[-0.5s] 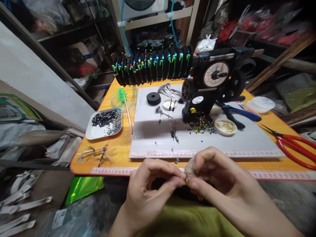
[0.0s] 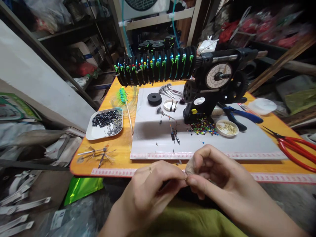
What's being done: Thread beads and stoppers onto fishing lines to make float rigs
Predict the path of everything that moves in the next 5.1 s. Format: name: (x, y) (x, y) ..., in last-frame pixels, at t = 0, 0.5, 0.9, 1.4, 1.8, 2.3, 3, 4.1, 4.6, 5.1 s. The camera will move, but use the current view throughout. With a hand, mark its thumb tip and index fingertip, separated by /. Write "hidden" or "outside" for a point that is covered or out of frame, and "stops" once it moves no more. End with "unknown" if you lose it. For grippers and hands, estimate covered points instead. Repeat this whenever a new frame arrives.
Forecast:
fishing line rig with beads and black sinker: (173, 136) (170, 131) (172, 134) (178, 131) (177, 132) (174, 135) (162, 132) (169, 130) (163, 130) (164, 127)
left hand: (181, 187)/(188, 181) (173, 166)/(178, 177) (177, 169)/(181, 181) (190, 161)/(203, 153) (186, 151)/(208, 141) (186, 153)/(194, 154) (173, 149)/(178, 153) (182, 146)/(183, 150) (177, 148)/(184, 149) (172, 145)/(177, 149)
right hand: (186, 171)/(195, 174) (199, 169)/(197, 167) (198, 170)/(198, 174) (208, 170)/(220, 172) (207, 160)/(217, 161) (201, 158)/(213, 153) (204, 159)/(209, 156) (190, 147)/(185, 145) (190, 148)/(188, 154) (189, 147)/(185, 148)

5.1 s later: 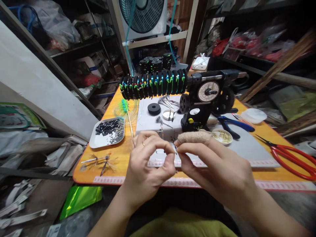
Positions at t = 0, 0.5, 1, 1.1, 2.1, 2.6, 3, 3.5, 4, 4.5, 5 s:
fishing line rig with beads and black sinker: (162, 137) (165, 133) (158, 140) (161, 142) (167, 142) (161, 142) (163, 146) (162, 149) (168, 149) (176, 143) (170, 144)
left hand: (170, 153)/(174, 157) (171, 153)/(173, 156) (165, 154)/(169, 157) (167, 157)/(169, 158) (175, 167)/(177, 169) (170, 164)/(172, 166) (170, 167)/(169, 172) (170, 168)/(167, 171) (175, 170)/(173, 170) (166, 175)/(177, 164) (167, 163)/(173, 162)
right hand: (185, 155)/(180, 155) (185, 154)/(180, 153) (187, 156)/(185, 157) (187, 158)/(185, 159) (181, 164)/(178, 167) (186, 86)/(178, 78) unknown

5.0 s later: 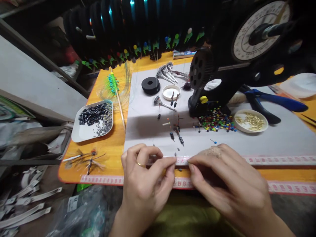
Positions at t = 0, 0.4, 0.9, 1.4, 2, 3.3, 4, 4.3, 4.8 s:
fishing line rig with beads and black sinker: (172, 136) (175, 138) (181, 138) (192, 137) (192, 137) (191, 143) (180, 163) (196, 157) (180, 166)
left hand: (167, 162)/(175, 161) (168, 159)/(175, 160) (168, 159)/(175, 160) (166, 158)/(173, 160) (165, 157)/(172, 157) (179, 194)/(194, 200) (206, 172)/(222, 188) (213, 215)/(232, 211) (204, 189)/(208, 195)
right hand: (194, 165)/(192, 167) (192, 163)/(191, 165) (195, 163)/(193, 164) (204, 166)/(202, 162) (204, 165)/(203, 162) (222, 187)/(221, 196) (225, 235)/outside (223, 234)/(220, 236) outside

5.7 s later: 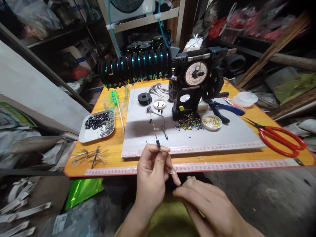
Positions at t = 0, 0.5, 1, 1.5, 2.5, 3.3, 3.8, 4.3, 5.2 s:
red-handled scissors: (273, 136) (273, 136) (273, 136) (273, 136) (273, 136) (273, 136) (272, 135) (254, 154) (197, 213)
fishing line rig with beads and black sinker: (159, 144) (163, 145) (161, 136) (164, 133) (167, 129) (166, 143) (162, 142) (157, 143) (154, 145)
left hand: (167, 148)/(168, 154) (170, 155)/(172, 156) (174, 159)/(177, 154) (165, 163)/(174, 162) (158, 150)/(162, 150) (183, 166)/(194, 173) (182, 163)/(184, 164) (164, 164)/(179, 166) (159, 167)/(177, 176)
right hand: (189, 197)/(174, 199) (180, 188)/(175, 174) (186, 169)/(178, 166) (187, 161)/(180, 159) (187, 155)/(182, 150) (181, 178)/(178, 180) (290, 139)/(282, 132) unknown

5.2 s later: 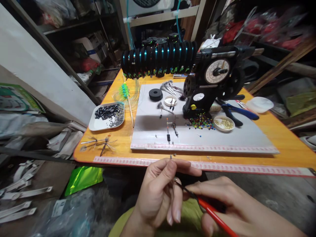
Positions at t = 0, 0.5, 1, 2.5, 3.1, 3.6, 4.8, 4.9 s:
red-handled scissors: (207, 207) (248, 179) (303, 141) stops
fishing line rig with beads and black sinker: (168, 138) (168, 137) (168, 138) (165, 129) (164, 164) (162, 172) (167, 133) (165, 134)
left hand: (173, 159)/(191, 169) (171, 160)/(188, 169) (172, 171)/(191, 187) (166, 131)/(176, 140) (162, 152)/(173, 171) (161, 160)/(171, 180) (168, 128)/(176, 140) (168, 132)/(175, 147)

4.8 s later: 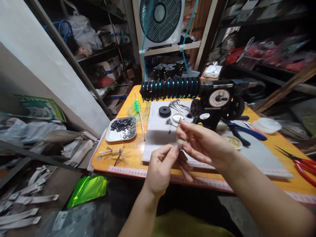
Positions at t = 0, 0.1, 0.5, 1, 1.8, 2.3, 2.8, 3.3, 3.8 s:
fishing line rig with beads and black sinker: (178, 149) (177, 149) (178, 165) (176, 170) (174, 172) (171, 132) (177, 149) (179, 173) (170, 176)
left hand: (179, 145)/(186, 156) (179, 148)/(186, 161) (176, 162)/(189, 177) (173, 170)/(186, 186) (175, 171)/(186, 188) (172, 137)/(173, 128) (179, 146)/(179, 156) (183, 162)/(183, 172) (169, 144)/(180, 148)
right hand: (177, 121)/(180, 139) (175, 121)/(185, 138) (176, 119)/(187, 136) (176, 120)/(186, 137) (177, 120)/(180, 136) (170, 128)/(167, 139) (173, 117)/(182, 135) (175, 117)/(183, 134) (176, 116)/(186, 135)

